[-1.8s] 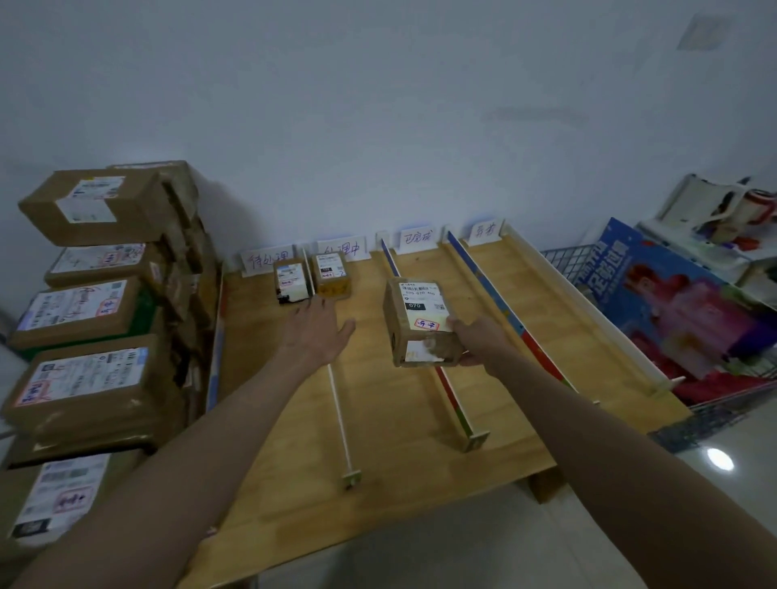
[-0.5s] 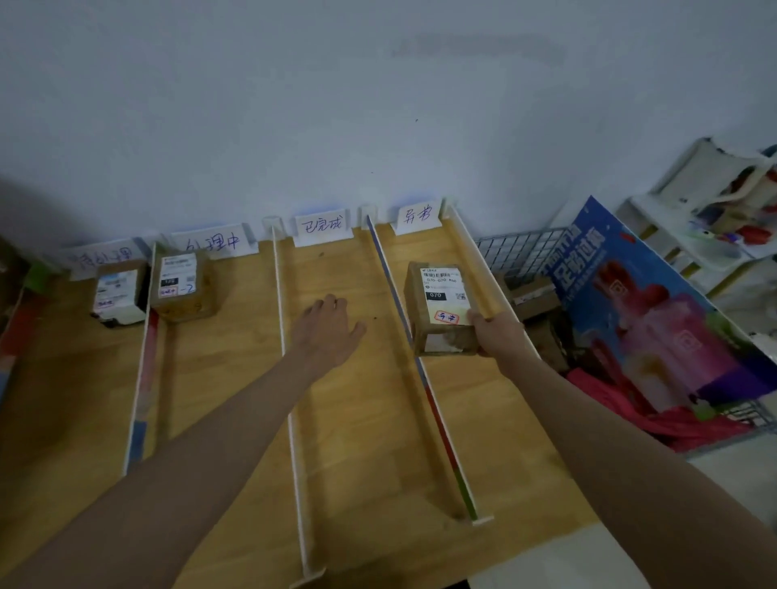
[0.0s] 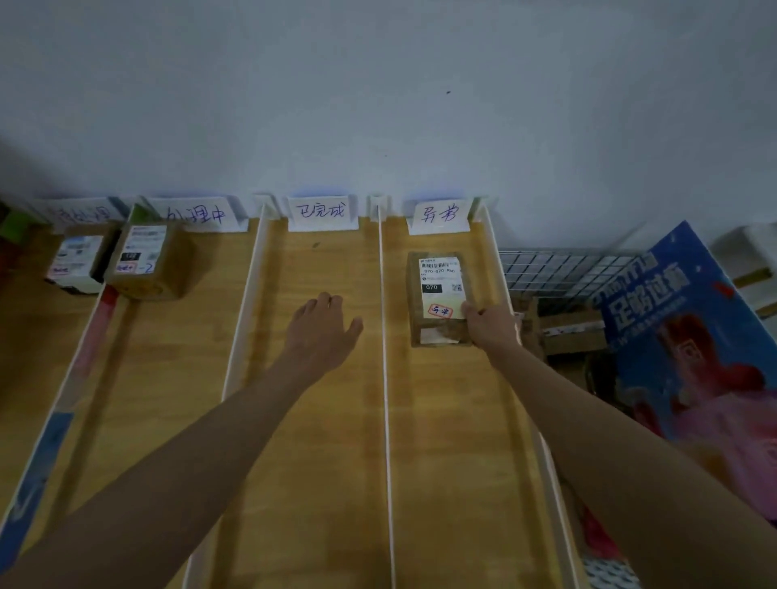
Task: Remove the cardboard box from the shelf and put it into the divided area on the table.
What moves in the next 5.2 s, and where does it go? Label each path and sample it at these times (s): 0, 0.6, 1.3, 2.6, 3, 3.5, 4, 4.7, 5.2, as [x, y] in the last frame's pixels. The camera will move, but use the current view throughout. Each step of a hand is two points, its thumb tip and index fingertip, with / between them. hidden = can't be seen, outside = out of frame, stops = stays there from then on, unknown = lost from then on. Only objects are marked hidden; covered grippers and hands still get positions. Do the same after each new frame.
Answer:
small cardboard box with 070 label: [438, 299] [410, 271] [409, 262] stops
left hand: [358, 316]/[338, 301] [345, 306]/[326, 293] [298, 307]/[279, 293] outside outside outside outside outside outside
right hand: [466, 300]/[467, 326] [434, 273]/[437, 291] [408, 286]/[418, 270] outside outside outside outside outside outside

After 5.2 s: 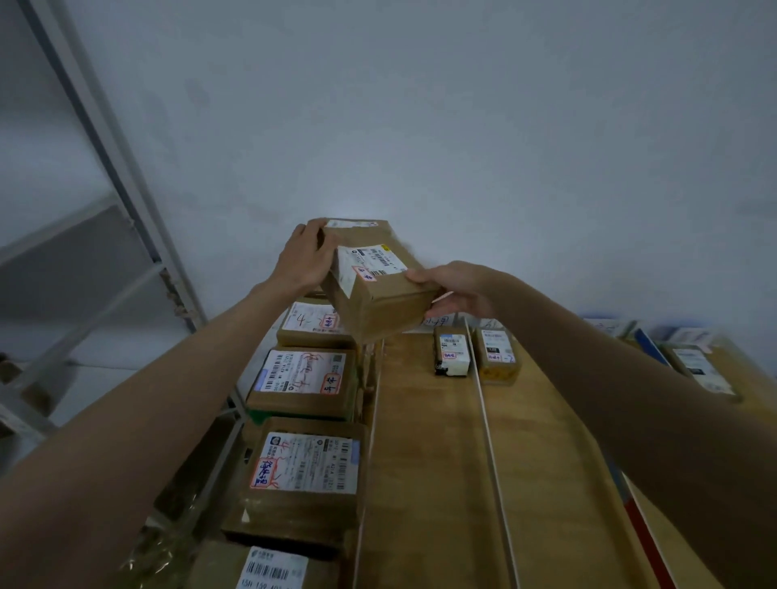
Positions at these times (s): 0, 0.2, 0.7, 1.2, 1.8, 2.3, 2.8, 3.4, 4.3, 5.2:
cardboard box with yellow-cornered label: [376, 282] [412, 282] [557, 354] [751, 467] outside outside [776, 381] [732, 372] [752, 370] [750, 376]
left hand: [334, 229]/[327, 219] [370, 231]/[358, 221] [503, 324]/[480, 297] [693, 450]/[644, 418] outside/[746, 433] outside/[762, 395] outside/[741, 386] [749, 389]/[717, 383] [755, 380]/[721, 372] [719, 472]/[670, 452]
right hand: [402, 273]/[416, 282] [443, 280]/[452, 287] [598, 366]/[609, 369] outside outside outside outside outside outside outside/[776, 417]

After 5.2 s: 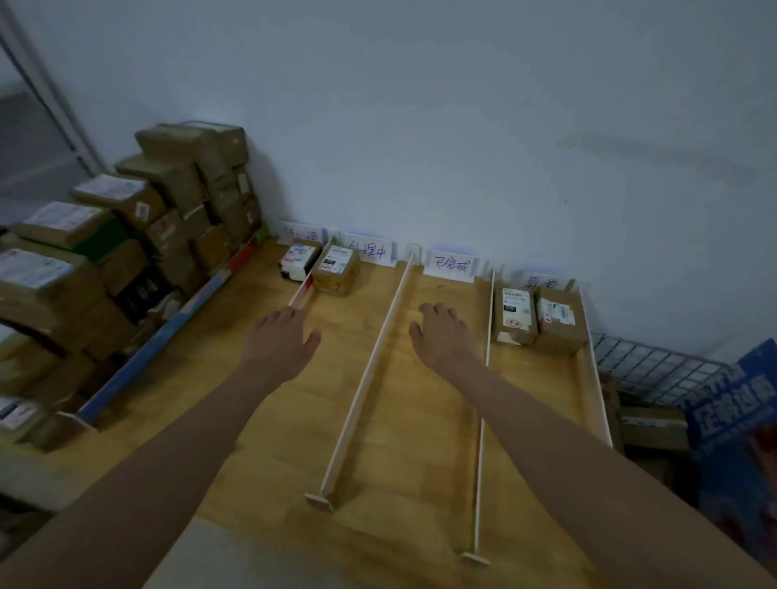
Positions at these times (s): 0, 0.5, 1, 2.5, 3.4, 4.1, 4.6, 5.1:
cardboard box with diamond sticker: [39, 285] [39, 285] [39, 285] [32, 285] [78, 305] [139, 329] [192, 316] [233, 278]
left hand: [317, 329]/[304, 315] [138, 343]/[129, 326] outside outside [7, 280]/[37, 309] [72, 292]/[98, 323] [153, 304]/[147, 321] [203, 265]/[199, 277]
right hand: [414, 320]/[423, 309] [254, 316]/[271, 300] [109, 272]/[134, 271] [30, 262]/[60, 278] [57, 265]/[109, 281] [110, 341]/[127, 354] [175, 318]/[191, 334] [273, 271]/[292, 273]

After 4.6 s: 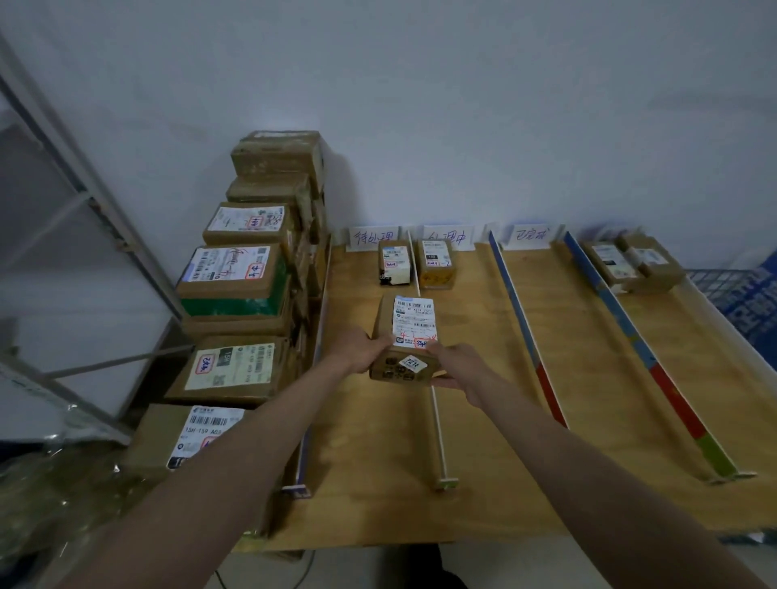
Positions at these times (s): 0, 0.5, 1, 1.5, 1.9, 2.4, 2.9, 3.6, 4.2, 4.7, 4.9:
cardboard box with diamond sticker: [406, 338] [381, 290] [361, 262] stops
left hand: [396, 333]/[380, 354] [369, 285]/[354, 299] [348, 260]/[341, 275] [349, 258]/[346, 270] [366, 277]/[349, 258] [371, 278]/[356, 255] [387, 273]/[373, 259] [272, 367]/[253, 349] [160, 287]/[145, 278] [198, 272]/[194, 278] [187, 260]/[183, 264]
right hand: [426, 341]/[428, 355] [461, 272]/[466, 271] [450, 255]/[454, 251] [450, 267]/[454, 260] [446, 264]/[449, 257] [451, 271]/[455, 263] [451, 266]/[458, 256] [375, 333]/[382, 309] [257, 272]/[276, 274] [261, 266]/[272, 264] [241, 265]/[273, 247]

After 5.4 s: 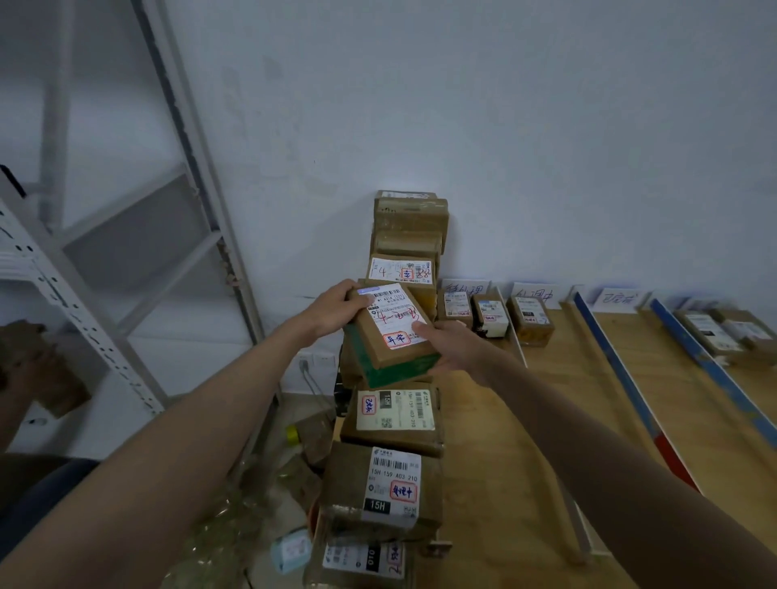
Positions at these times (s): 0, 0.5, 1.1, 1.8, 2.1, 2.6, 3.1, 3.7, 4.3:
cardboard box with green tape: [392, 333] [503, 350] [696, 434] outside outside outside [761, 384] [751, 381] [752, 376]
left hand: [372, 293]/[368, 291] [452, 332]/[443, 324] [625, 416]/[597, 390] outside/[753, 414] outside/[760, 389] outside/[753, 364] [753, 385]/[721, 375] [741, 386]/[709, 377] [706, 372]/[669, 361]
right hand: [413, 324]/[413, 333] [529, 347]/[525, 360] [752, 438]/[736, 460] outside outside outside outside outside [758, 340]/[737, 324]

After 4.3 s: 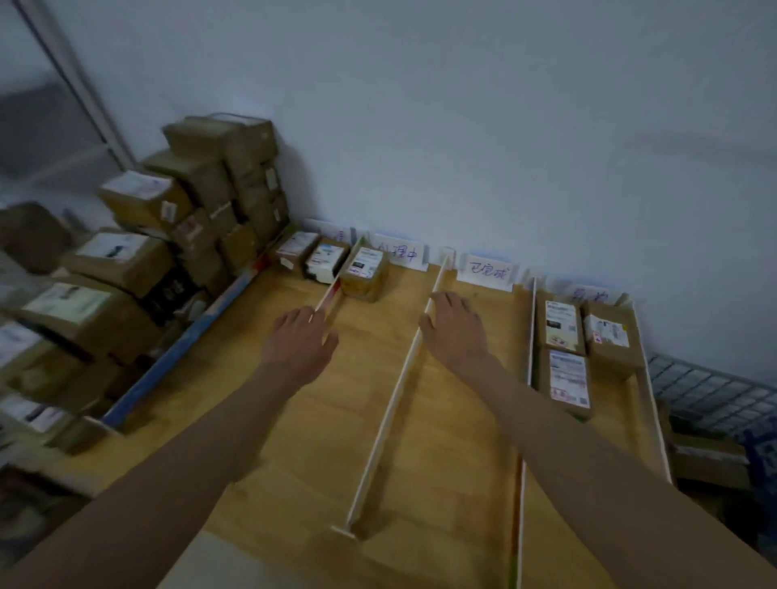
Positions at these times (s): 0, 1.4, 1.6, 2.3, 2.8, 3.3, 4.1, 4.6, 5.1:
yellow-taped box with red handwritten 4: [146, 198] [146, 198] [146, 198] [133, 197] [109, 214] [145, 234] [285, 325] [365, 347] [390, 298]
left hand: [334, 331]/[322, 315] [31, 218]/[32, 210] [60, 198]/[62, 190] [93, 175]/[101, 182] [71, 179]/[90, 179] [87, 218]/[109, 213] [212, 285]/[222, 272] [282, 315]/[282, 299] [321, 280]/[317, 274]
right hand: [425, 313]/[433, 294] [118, 212]/[145, 210] [126, 197]/[158, 198] [125, 187]/[154, 191] [86, 204]/[103, 218] [130, 236]/[135, 245] [278, 328]/[284, 343] [367, 347]/[378, 365] [395, 296]/[403, 311]

